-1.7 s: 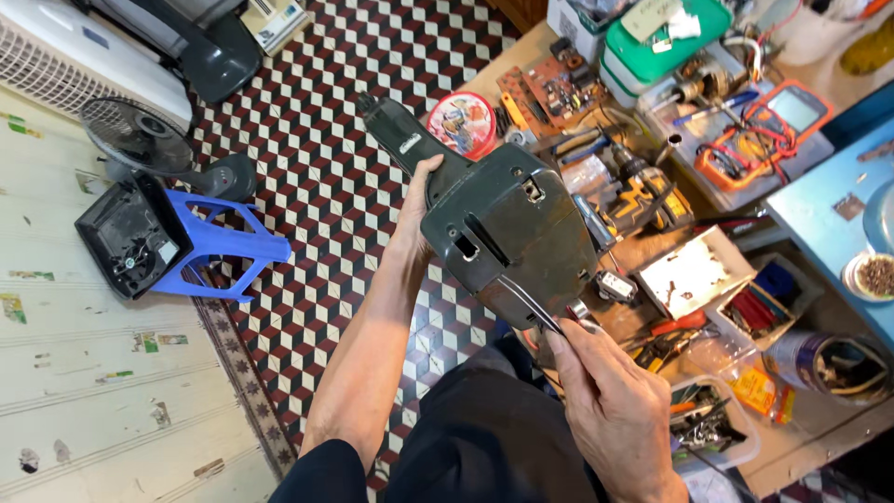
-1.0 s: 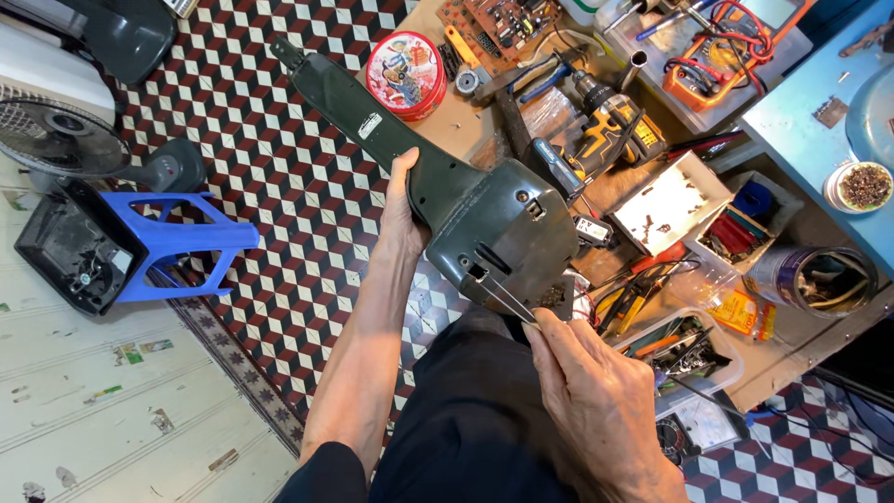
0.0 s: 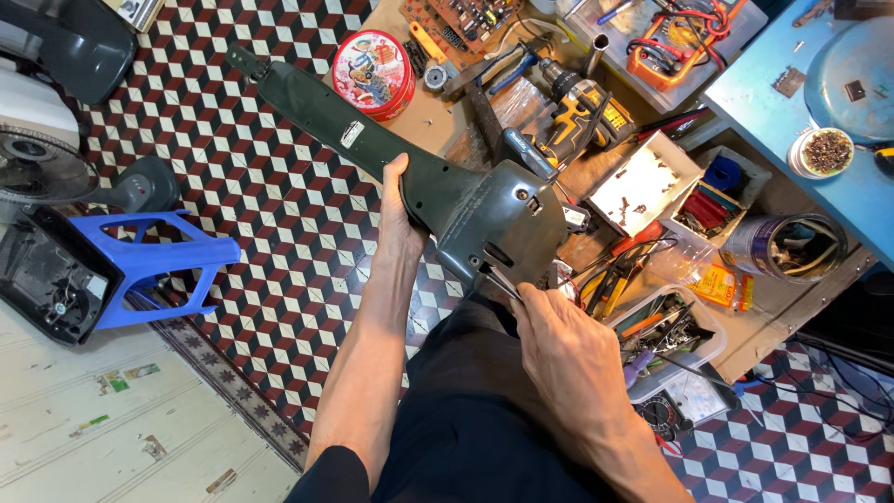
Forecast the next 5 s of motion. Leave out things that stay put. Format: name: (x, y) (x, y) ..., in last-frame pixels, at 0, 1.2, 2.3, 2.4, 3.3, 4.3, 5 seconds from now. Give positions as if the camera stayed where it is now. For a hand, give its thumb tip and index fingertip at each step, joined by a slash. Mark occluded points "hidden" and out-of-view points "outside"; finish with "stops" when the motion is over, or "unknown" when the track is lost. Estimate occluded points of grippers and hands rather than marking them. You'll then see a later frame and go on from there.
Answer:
dark green plastic fan stand: (465, 204) (463, 201) (429, 159) (423, 153) (437, 173) (408, 169) (359, 197)
metal tweezers: (504, 284) (695, 325) (703, 366) (687, 362) hidden hidden hidden
black headlamp with yellow rim: (574, 219) (574, 219) (574, 219) (574, 219) (576, 238) (496, 292) (371, 386)
left hand: (399, 156)/(422, 158) (405, 147)/(425, 145) (373, 118)/(409, 114) (370, 117)/(406, 112) (375, 123)/(419, 119) (327, 133)/(375, 128) (287, 153)/(329, 146)
right hand: (510, 307)/(520, 298) (684, 356)/(670, 347) (680, 382)/(674, 383) (669, 375)/(665, 375) (586, 271)/(602, 238) (482, 314)/(516, 248) (332, 436)/(326, 370)

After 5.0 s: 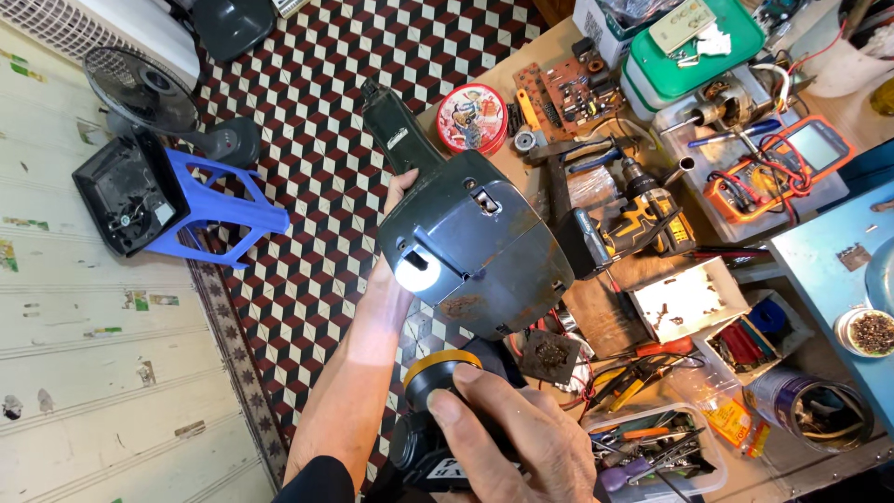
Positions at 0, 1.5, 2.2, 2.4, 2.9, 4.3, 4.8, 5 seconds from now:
dark green plastic fan stand: (458, 231) (483, 235) (483, 220) (498, 227) (502, 222) (481, 208) (495, 206) (505, 209)
black headlamp with yellow rim: (444, 416) (482, 415) (477, 417) (476, 423) (482, 421) (466, 398) (482, 384) (483, 385)
left hand: (412, 172)/(450, 178) (434, 186)/(463, 190) (446, 173)/(478, 181) (449, 171)/(482, 181) (450, 166)/(481, 176) (429, 177)/(453, 183) (451, 152)/(477, 160) (456, 152)/(483, 163)
right hand: (424, 458)/(452, 399) (466, 422)/(494, 367) (448, 424)/(488, 389) (452, 424)/(496, 408) (471, 439)/(509, 423) (471, 418)/(495, 415) (482, 417)/(519, 398) (479, 410)/(520, 392)

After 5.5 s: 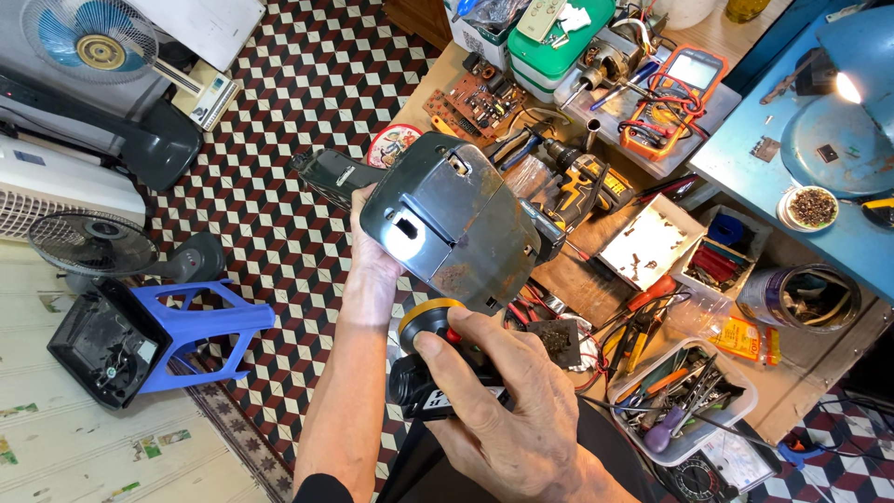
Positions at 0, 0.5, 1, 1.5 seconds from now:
black headlamp with yellow rim: (430, 363) (435, 359) (613, 299) (588, 283)
left hand: (371, 181)/(403, 181) (367, 173)/(396, 166) (362, 176)/(389, 173) (363, 200)/(384, 195)
right hand: (429, 390)/(431, 343) (446, 392)/(450, 337) (595, 302)/(625, 268) (571, 293)/(588, 264)

